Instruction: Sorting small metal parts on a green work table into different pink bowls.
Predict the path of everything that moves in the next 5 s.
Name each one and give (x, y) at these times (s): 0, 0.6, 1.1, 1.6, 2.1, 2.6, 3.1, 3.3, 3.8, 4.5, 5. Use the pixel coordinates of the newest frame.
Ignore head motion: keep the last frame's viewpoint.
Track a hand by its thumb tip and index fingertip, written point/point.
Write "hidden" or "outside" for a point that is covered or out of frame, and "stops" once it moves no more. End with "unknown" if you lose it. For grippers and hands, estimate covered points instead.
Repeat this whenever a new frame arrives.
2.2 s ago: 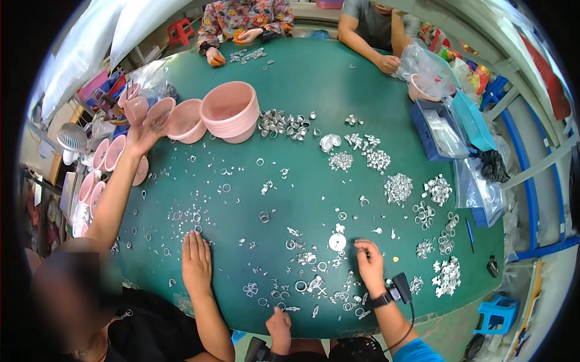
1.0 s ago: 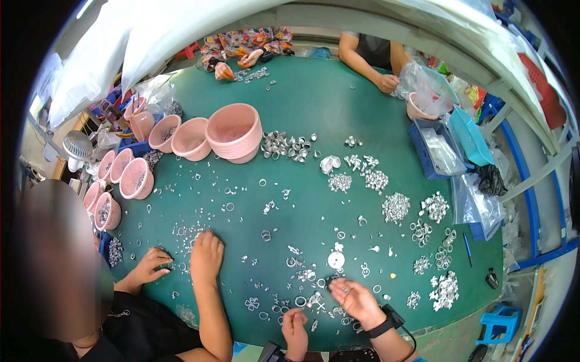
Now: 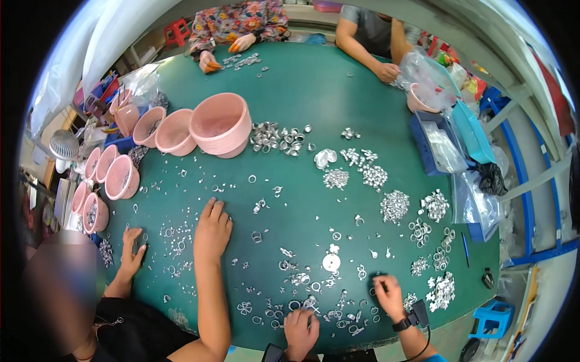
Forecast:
second handful of small silver metal parts: hidden hidden hidden hidden (354, 323) (387, 324) (427, 266) hidden hidden hidden hidden
left hand: (314, 318)/(311, 313) (310, 310)/(308, 301) (339, 324)/(340, 317) (347, 318)/(346, 317) (348, 317)/(352, 312) (386, 330)/(388, 320) (358, 326)/(359, 320) (343, 327)/(339, 319) (324, 323)/(325, 319) (311, 321)/(311, 318) (315, 326)/(314, 321)
right hand: (378, 283)/(377, 281) (331, 245)/(337, 241) (395, 311)/(392, 309) (411, 321)/(411, 318) (382, 301)/(382, 295) (389, 314)/(381, 318) (436, 253)/(426, 250) (408, 300)/(401, 302) (367, 323)/(368, 318) (377, 313)/(382, 307) (352, 309)/(355, 303)

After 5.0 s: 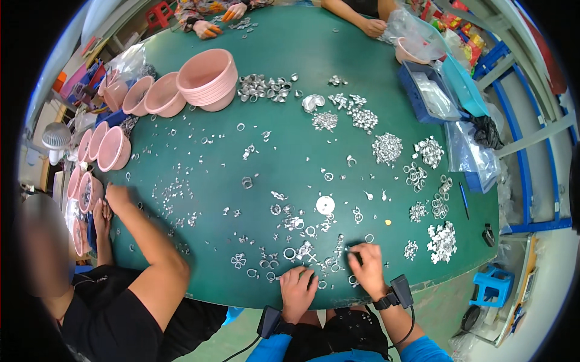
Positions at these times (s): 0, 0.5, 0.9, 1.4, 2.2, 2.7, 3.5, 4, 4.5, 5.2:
left hand: (312, 278)/(311, 272) (300, 279)/(302, 272) (317, 268)/(317, 262) (324, 283)/(323, 275) (317, 277)/(316, 272) (321, 262)/(322, 255) (312, 263)/(309, 259) (321, 279)/(318, 276) (313, 277)/(315, 276) (304, 270)/(315, 272)
right hand: (351, 258)/(353, 251) (352, 252)/(353, 251) (340, 264)/(338, 260) (338, 264)/(338, 263) (354, 272)/(353, 270) (351, 250)/(353, 249) (353, 260)/(356, 257) (339, 269)/(341, 267) (332, 266)/(333, 263) (334, 269)/(338, 266)

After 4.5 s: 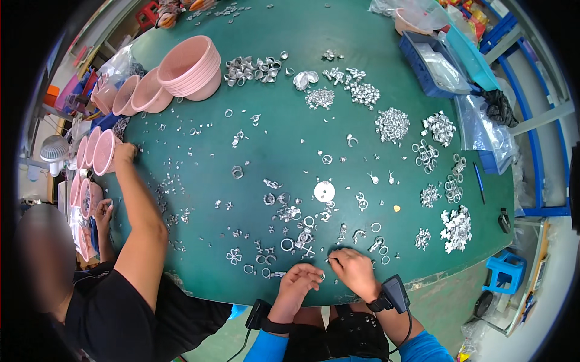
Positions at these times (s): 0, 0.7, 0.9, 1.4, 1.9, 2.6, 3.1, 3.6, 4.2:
handful of tiny silver metal pieces: hidden (308, 280) (313, 275) (310, 282) (304, 283) (291, 285) hidden hidden hidden
left hand: (312, 273)/(314, 271) (303, 265)/(315, 267) (307, 263)/(318, 267) (308, 268)/(314, 278) (299, 268)/(307, 276) (287, 273)/(295, 278) (378, 129)/(374, 128) (461, 189)/(464, 193) (297, 234)/(300, 243)
right hand: (333, 259)/(335, 256) (336, 263)/(339, 259) (334, 262)/(337, 257) (326, 269)/(327, 262) (320, 272)/(319, 267) (304, 259)/(305, 257) (310, 265)/(310, 256) (352, 275)/(343, 264) (302, 260)/(307, 257)

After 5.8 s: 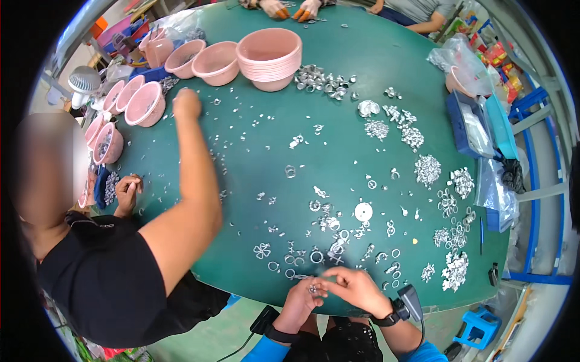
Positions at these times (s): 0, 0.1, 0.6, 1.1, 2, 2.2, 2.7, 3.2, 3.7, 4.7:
handful of tiny silver metal pieces: (313, 290) (317, 292) (324, 291) (335, 293) (326, 290) hidden hidden hidden hidden (331, 283)
left hand: (309, 278)/(322, 284) (316, 279)/(324, 291) (327, 279)/(330, 291) (336, 280)/(342, 291) (327, 278)/(333, 285) (375, 232)/(377, 225) (420, 235)/(419, 230) (434, 229)/(440, 224) (424, 210)/(442, 211) (328, 270)/(339, 276)
right hand: (331, 279)/(332, 273) (348, 277)/(350, 272) (363, 271)/(366, 268) (362, 269)/(363, 266) (388, 276)/(374, 278) (356, 294)/(360, 292) (362, 304)/(361, 301) (379, 284)/(376, 279) (377, 270)/(377, 279) (360, 247)/(361, 245)

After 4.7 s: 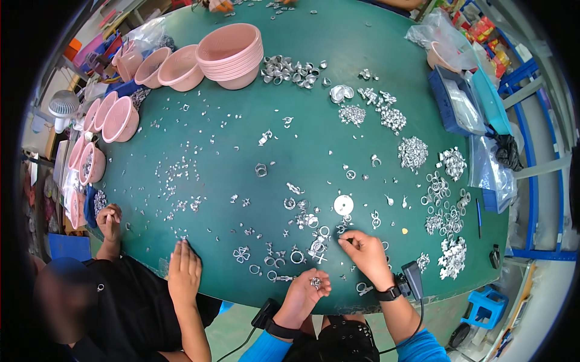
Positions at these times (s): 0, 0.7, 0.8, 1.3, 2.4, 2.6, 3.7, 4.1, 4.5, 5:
handful of tiny silver metal pieces: (315, 282) (315, 283) (312, 281) (318, 283) (322, 278) (322, 270) (316, 252) (322, 252) (318, 237) (310, 236)
left hand: (311, 269)/(324, 275) (313, 272)/(325, 277) (310, 270)/(322, 274) (316, 270)/(324, 278) (319, 265)/(329, 274) (321, 255)/(335, 261) (313, 239)/(323, 244) (314, 238)/(325, 243) (307, 223)/(316, 227) (300, 221)/(314, 221)
right hand: (343, 242)/(344, 239) (345, 242)/(348, 239) (345, 240)/(348, 237) (356, 227)/(359, 225) (352, 221)/(352, 219) (345, 251)/(343, 247) (335, 210)/(337, 210) (339, 197)/(344, 193) (330, 209)/(333, 207) (333, 200)/(333, 199)

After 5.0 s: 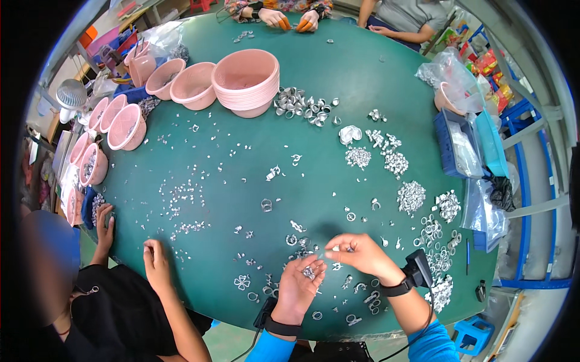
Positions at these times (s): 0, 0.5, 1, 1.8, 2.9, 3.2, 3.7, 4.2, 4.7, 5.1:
handful of tiny silver metal pieces: (309, 272) (318, 268) (290, 267) (285, 256) (282, 262) (278, 264) (278, 298) (279, 326) (269, 327) (272, 326)
left hand: (301, 258)/(314, 259) (313, 256)/(319, 260) (283, 253)/(291, 258) (277, 243)/(284, 248) (275, 251)/(282, 256) (269, 252)/(279, 256) (293, 301)/(294, 320) (276, 311)/(282, 325) (266, 312)/(273, 326) (271, 312)/(276, 325)
right hand: (333, 242)/(333, 240) (361, 180)/(366, 182) (316, 188)/(320, 188) (290, 191)/(294, 189) (297, 148)/(301, 148) (288, 235)/(289, 232) (265, 255)/(266, 251) (302, 251)/(303, 250) (317, 273)/(318, 271) (308, 266)/(310, 262)

